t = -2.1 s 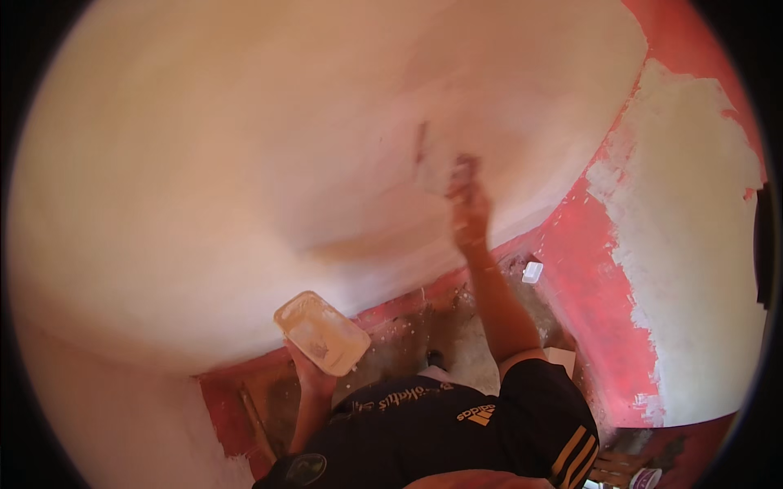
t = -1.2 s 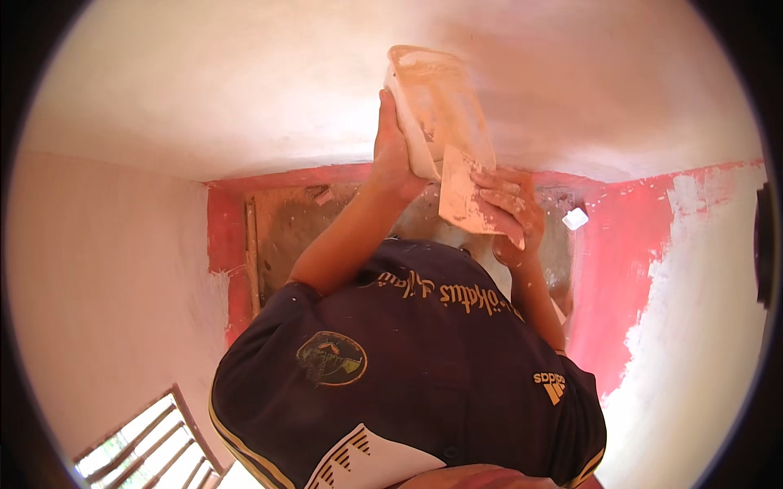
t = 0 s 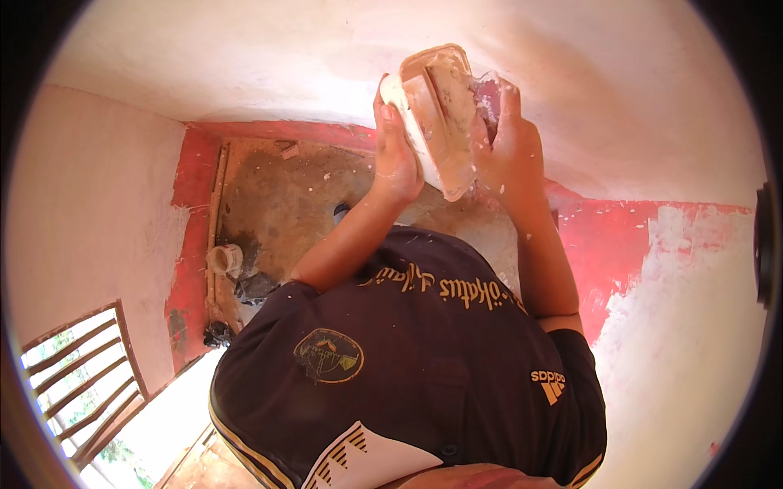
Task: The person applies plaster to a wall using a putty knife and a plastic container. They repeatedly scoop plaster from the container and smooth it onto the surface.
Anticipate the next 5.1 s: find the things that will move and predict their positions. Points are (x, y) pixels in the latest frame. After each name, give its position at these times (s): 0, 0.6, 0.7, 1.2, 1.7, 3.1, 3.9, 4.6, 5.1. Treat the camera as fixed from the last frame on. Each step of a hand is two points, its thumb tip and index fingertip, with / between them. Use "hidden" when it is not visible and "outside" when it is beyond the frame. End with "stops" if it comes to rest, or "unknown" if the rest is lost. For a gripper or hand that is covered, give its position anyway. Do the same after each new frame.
rectangular plastic plaster container: (431, 120) (446, 121) (449, 123) (449, 139) (457, 158) (445, 147) (303, 89) (237, 92) (231, 106)
wide putty knife with red handle: (462, 106) (480, 102) (489, 102) (488, 112) (491, 136) (525, 134) outside outside outside
left hand: (387, 105)/(400, 84) (378, 107)/(418, 79) (387, 110)/(409, 80) (379, 130)/(429, 95) (389, 144)/(445, 119) (399, 126)/(444, 114) (274, 69)/(311, 60) (233, 78)/(256, 66) (224, 85)/(244, 86)
right hand: (482, 115)/(497, 80) (500, 109)/(511, 83) (503, 111)/(514, 87) (506, 128)/(515, 100) (498, 152)/(508, 125) (540, 136)/(546, 118) outside outside outside

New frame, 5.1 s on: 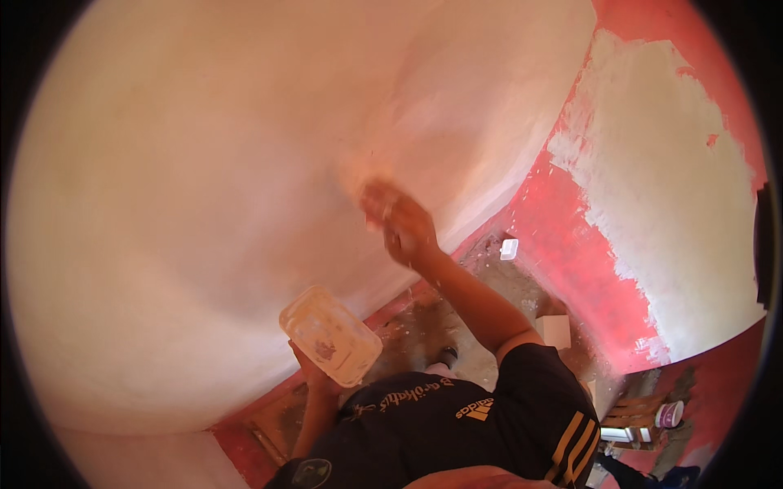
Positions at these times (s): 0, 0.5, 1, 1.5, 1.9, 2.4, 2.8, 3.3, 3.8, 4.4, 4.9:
rectangular plastic plaster container: (329, 336) (333, 335) (319, 346) (349, 327) (347, 329) (386, 303) (423, 292) (428, 283) (416, 281) (396, 296) (395, 302)
wide putty knife with red handle: (369, 186) (403, 110) (421, 97) (521, 29) (483, 70) (467, 131) (462, 41) (496, 83) (497, 81) (443, 141) (447, 136)
left hand: (306, 326)/(324, 315) (313, 323)/(330, 312) (281, 337)/(312, 313) (320, 316)/(339, 303) (325, 319)/(335, 305) (347, 308)/(365, 284) (391, 304)/(404, 272) (395, 296)/(407, 265) (387, 289)/(399, 262) (366, 304)/(377, 281) (366, 314)/(375, 287)
right hand: (400, 192)/(387, 178) (416, 137)/(406, 118) (436, 117)/(430, 101) (518, 36)/(518, 30) (497, 83)/(489, 79) (464, 126)/(459, 116) (475, 64)/(468, 49) (490, 85)/(490, 70) (498, 96)/(497, 85) (446, 155)/(443, 133) (447, 148)/(447, 130)

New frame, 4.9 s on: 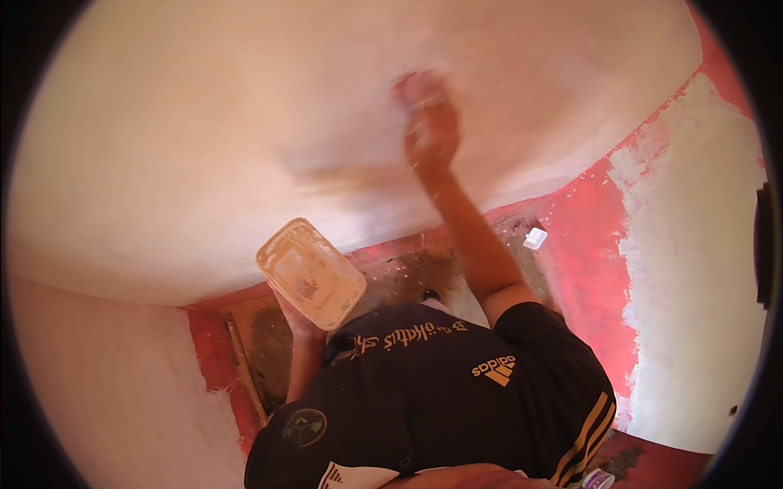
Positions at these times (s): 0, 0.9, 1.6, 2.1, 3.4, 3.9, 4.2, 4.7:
rectangular plastic plaster container: (311, 274) (307, 278) (304, 276) (304, 276) (310, 281) (313, 272) (320, 271) (327, 272)
wide putty knife with red handle: (418, 89) (548, 77) (451, 90) (500, 61) (303, 170) (257, 161) outside outside
left hand: (272, 278)/(296, 251) (273, 282)/(296, 255) (272, 281)/(293, 258) (271, 278)/(296, 254) (281, 279)/(295, 259) (275, 279)/(300, 249) (280, 284)/(303, 251) (289, 287)/(309, 252)
right hand: (419, 105)/(418, 81) (540, 94)/(544, 79) (459, 111)/(456, 89) (494, 88)/(504, 67) (364, 181)/(352, 173) (314, 166)/(274, 151) (405, 15)/outside (377, 18)/outside

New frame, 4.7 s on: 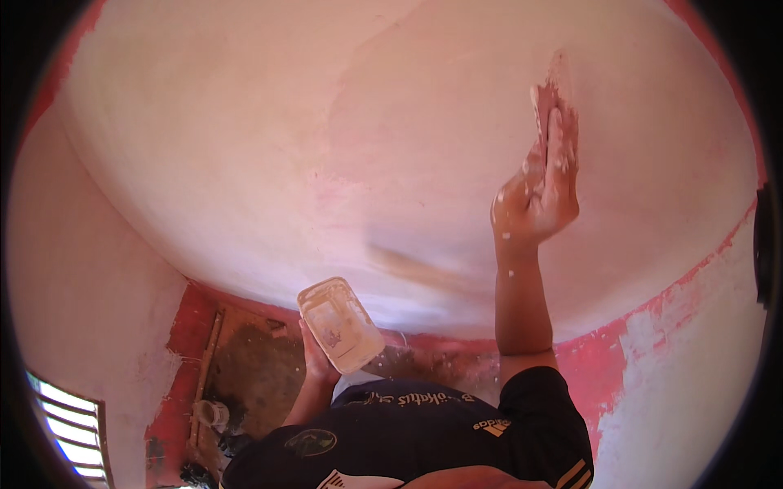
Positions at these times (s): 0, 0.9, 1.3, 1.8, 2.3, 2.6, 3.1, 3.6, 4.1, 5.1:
rectangular plastic plaster container: (340, 325) (340, 334) (337, 337) (336, 337) (338, 338) (335, 339) (332, 340) (330, 347) (338, 341) (344, 346)
wide putty knife with red handle: (553, 98) (567, 157) (654, 231) (681, 216) (645, 184) (698, 239) (668, 194) (628, 172) (613, 176) (659, 225)
left hand: (300, 318)/(333, 300) (305, 314)/(341, 308) (307, 312)/(341, 312) (311, 310)/(344, 313) (313, 312)/(348, 315) (312, 312)/(343, 315) (306, 313)/(338, 315) (312, 319)/(341, 322) (311, 315)/(342, 319) (318, 324)/(345, 322)
right hand: (515, 161)/(536, 125) (551, 209)/(550, 172) (617, 248)/(646, 225) (637, 247)/(648, 224) (628, 232)/(650, 203) (671, 261)/(677, 238) (646, 226)/(654, 205) (608, 213)/(618, 183) (603, 213)/(613, 186) (626, 255)/(641, 235)

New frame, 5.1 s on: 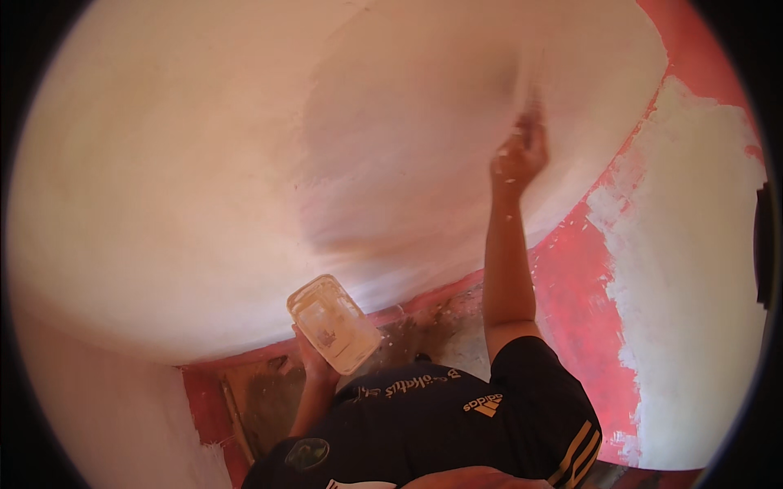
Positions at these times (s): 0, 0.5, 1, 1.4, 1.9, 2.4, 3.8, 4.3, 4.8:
rectangular plastic plaster container: (333, 324) (330, 322) (326, 322) (323, 323) (324, 323) (324, 322) (328, 328) (325, 323) (360, 340)
wide putty knife with red handle: (530, 92) (533, 101) (523, 125) (421, 121) (426, 144) (382, 157) (386, 92) (474, 120) (431, 262)
left hand: (303, 317)/(323, 304) (292, 323)/(318, 302) (290, 320)/(316, 304) (291, 316)/(315, 303) (295, 314)/(315, 304) (300, 316)/(316, 304) (292, 339)/(310, 314) (287, 328)/(315, 302) (303, 344)/(337, 315)
right hand: (512, 131)/(520, 108) (512, 140)/(523, 114) (506, 144)/(507, 123) (452, 154)/(439, 132) (453, 154)/(444, 135) (433, 178)/(422, 157) (374, 125)/(382, 96) (437, 153)/(449, 132) (447, 277)/(445, 256)

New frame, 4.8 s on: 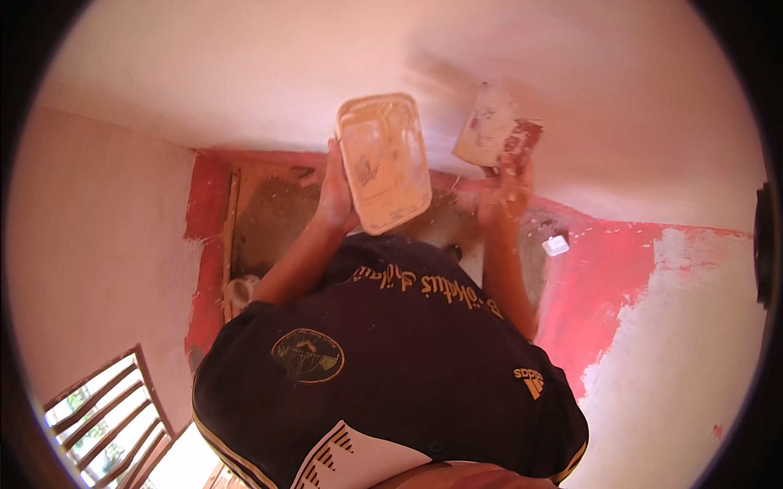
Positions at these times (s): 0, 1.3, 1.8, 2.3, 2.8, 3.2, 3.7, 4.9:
rectangular plastic plaster container: (383, 163) (347, 134) (330, 139) (320, 143) (359, 130) (436, 144) (475, 166) (487, 176)
wide putty knife with red handle: (497, 132) (374, 126) (352, 136) (354, 140) (390, 126) (476, 129) (505, 158) (496, 168)
left hand: (324, 139)/(376, 129) (288, 124)/(334, 100) (270, 142)/(306, 112) (272, 152)/(301, 117) (329, 146)/(326, 106) (388, 160)/(401, 109) (420, 155)/(469, 124) (440, 155)/(474, 137)
right hand: (504, 155)/(514, 136) (392, 150)/(415, 98) (367, 159)/(384, 109) (375, 164)/(396, 109) (406, 146)/(427, 87) (500, 156)/(523, 103) (521, 176)/(531, 126) (521, 181)/(515, 135)

